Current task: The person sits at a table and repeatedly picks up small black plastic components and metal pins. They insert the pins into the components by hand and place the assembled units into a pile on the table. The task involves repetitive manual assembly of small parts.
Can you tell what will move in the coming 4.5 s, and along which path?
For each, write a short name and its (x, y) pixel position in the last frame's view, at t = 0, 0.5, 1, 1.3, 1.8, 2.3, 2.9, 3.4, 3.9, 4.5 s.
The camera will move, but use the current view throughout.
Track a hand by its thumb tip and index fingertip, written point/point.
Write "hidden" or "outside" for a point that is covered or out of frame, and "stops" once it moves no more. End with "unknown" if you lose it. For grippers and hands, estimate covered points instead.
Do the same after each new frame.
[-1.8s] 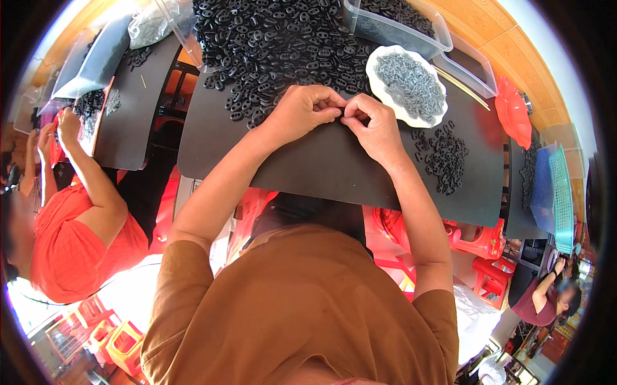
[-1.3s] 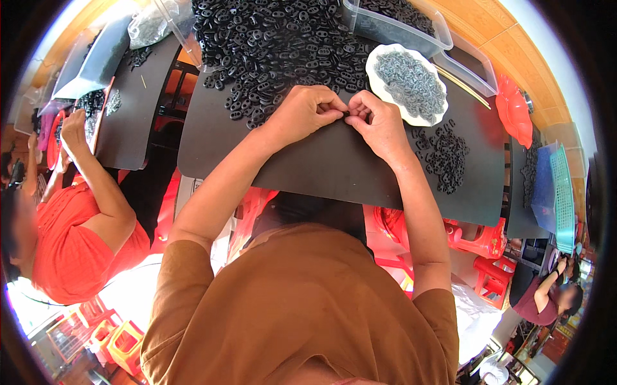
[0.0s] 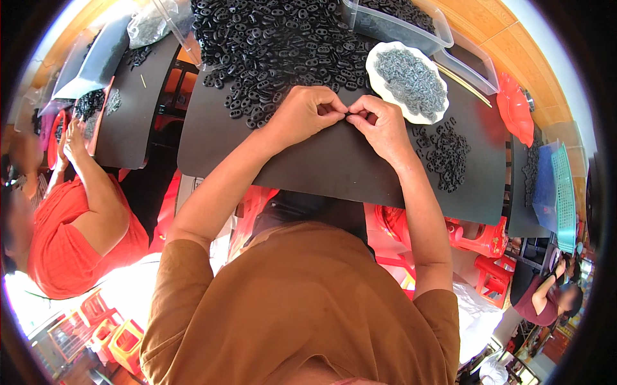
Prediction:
small black plastic insert: hidden hidden hidden hidden hidden hidden hidden hidden (431, 126) (425, 110)
left hand: (341, 113)/(341, 111) (340, 115)/(341, 114) (341, 116)/(340, 115) (343, 114)/(346, 109) (341, 111)/(348, 104) (340, 113)/(350, 105) (343, 115)/(351, 109) (409, 107)/(413, 103) (404, 92)/(406, 91) (406, 89)/(408, 86)
right hand: (352, 118)/(355, 114) (350, 119)/(355, 115) (350, 118)/(355, 115) (356, 121)/(362, 117) (416, 16)/(418, 7) (430, 89)/(430, 84) (427, 132)/(430, 130) (429, 138)/(434, 136) (437, 128)/(438, 125) (430, 111)/(431, 107)

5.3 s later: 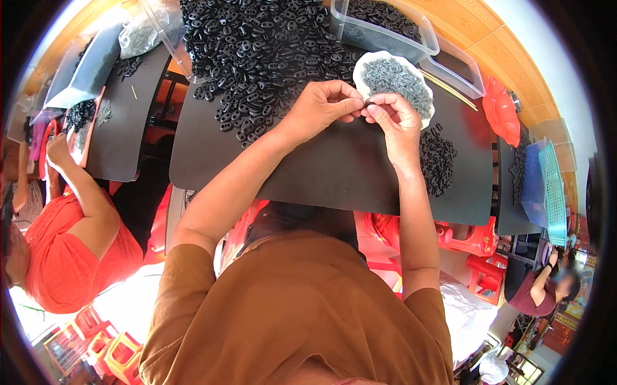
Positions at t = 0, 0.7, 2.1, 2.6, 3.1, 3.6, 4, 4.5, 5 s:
left hand: (360, 102)/(362, 104) (359, 104)/(361, 103) (360, 109)/(358, 109) (359, 109)/(357, 109) (358, 111)/(355, 110) (357, 112)/(354, 111) (357, 113)/(356, 106) (355, 117)/(353, 100) (353, 118)/(351, 101)
right hand: (371, 105)/(371, 101) (368, 111)/(370, 106) (377, 106)/(378, 103) (373, 107)/(375, 101) (368, 107)/(369, 103) (366, 109)/(368, 107) (365, 111)/(369, 111) (363, 113)/(367, 113) (361, 114)/(366, 115)

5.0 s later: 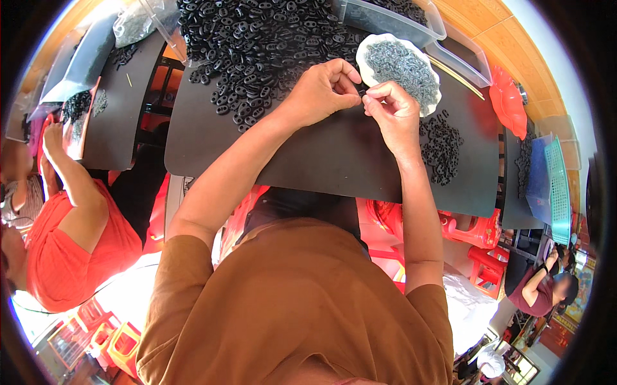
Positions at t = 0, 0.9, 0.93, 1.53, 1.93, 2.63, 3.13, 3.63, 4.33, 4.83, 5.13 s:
small black plastic insert: (363, 93) (369, 89) (369, 89) (364, 90) (365, 87) (363, 88) (364, 87) (365, 86) (349, 99) stops
black oval plastic shell: hidden hidden hidden hidden hidden hidden hidden hidden hidden (329, 93) (342, 85)
left hand: (356, 101)/(355, 84) (361, 90)/(363, 77) (360, 88)/(362, 76) (356, 94)/(353, 83) (359, 86)/(358, 82) (356, 90)/(354, 77) (357, 89)/(357, 84) (360, 89)/(358, 85) (322, 98)/(325, 87) (324, 93)/(328, 83) (336, 87)/(339, 82)
right hand: (365, 97)/(370, 98) (371, 92)/(376, 91) (372, 92)/(376, 91) (365, 94)/(369, 94) (367, 92)/(373, 89) (367, 91)/(369, 88) (365, 93)/(366, 91) (365, 92)/(370, 90) (353, 103)/(351, 98) stops

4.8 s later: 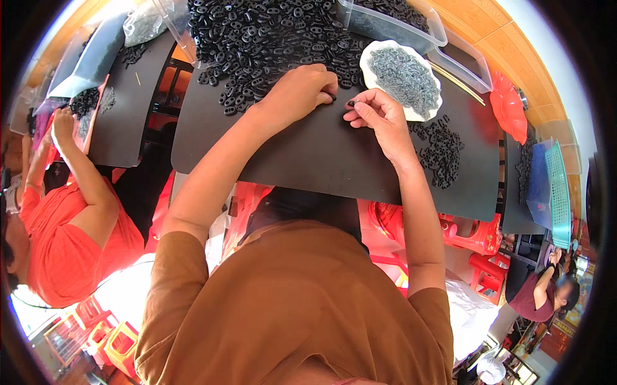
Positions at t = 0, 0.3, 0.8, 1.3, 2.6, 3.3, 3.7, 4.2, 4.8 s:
black oval plastic shell: (334, 97) (346, 90) (349, 94) (351, 97) (347, 108) hidden hidden hidden hidden
left hand: (328, 97)/(333, 87) (341, 91)/(344, 86) (343, 94)/(347, 90) (346, 95)/(347, 90) (343, 109)/(346, 106) (346, 105)/(350, 99) (347, 109)/(349, 104) (395, 95)/(397, 90) (396, 89)/(397, 86)
right hand: (358, 103)/(355, 103) (358, 103)/(358, 100) (356, 106)/(360, 100) (356, 105)/(361, 102) (352, 112)/(359, 109) (410, 28)/(409, 23) (415, 76)/(415, 74) (415, 131)/(420, 129) (408, 132)/(412, 129)

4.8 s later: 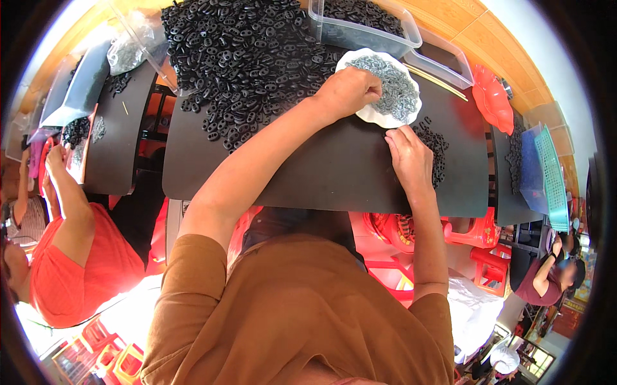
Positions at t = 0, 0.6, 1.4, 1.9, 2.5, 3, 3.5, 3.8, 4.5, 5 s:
small black plastic insert: (387, 136) (393, 133) (345, 105) (349, 105) (349, 103) (342, 107) (349, 106) (348, 105) (347, 105) (344, 111)
left hand: (374, 97)/(374, 94) (374, 93)/(372, 91) (339, 107)/(337, 108) (342, 107)/(341, 107) (335, 99)/(331, 98) (340, 106)/(342, 102) (340, 107)/(344, 103) (340, 105)/(343, 100) (340, 107)/(342, 102) (339, 110)/(342, 105)
right hand: (389, 139)/(393, 136) (397, 133)/(398, 130) (351, 103)/(344, 99) (354, 102)/(349, 101) (359, 101)/(353, 100) (346, 111)/(346, 105) (353, 107)/(354, 100) (353, 105)/(353, 99) (350, 109)/(352, 103) (349, 112)/(349, 108)

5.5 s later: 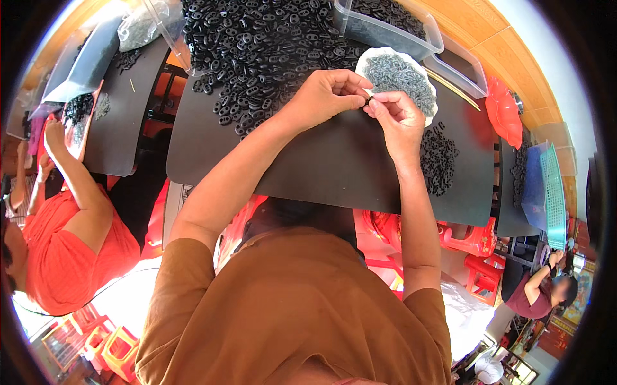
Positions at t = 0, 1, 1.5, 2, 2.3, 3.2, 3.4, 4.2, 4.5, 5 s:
left hand: (364, 102)/(369, 89) (363, 97)/(364, 87) (361, 103)/(363, 93) (320, 77)/(321, 71) (333, 100)/(337, 89) (331, 94)/(339, 87) (336, 86)/(343, 78) (338, 99)/(339, 96) (336, 105)/(344, 102) (345, 106)/(356, 100)
right hand: (374, 101)/(375, 98) (370, 102)/(372, 100) (367, 105)/(369, 103) (368, 102)/(366, 99) (363, 104)/(361, 100) (370, 101)/(370, 98) (371, 101)/(371, 98) (369, 101)/(369, 98) (371, 101)/(371, 97) (383, 99)/(384, 94)

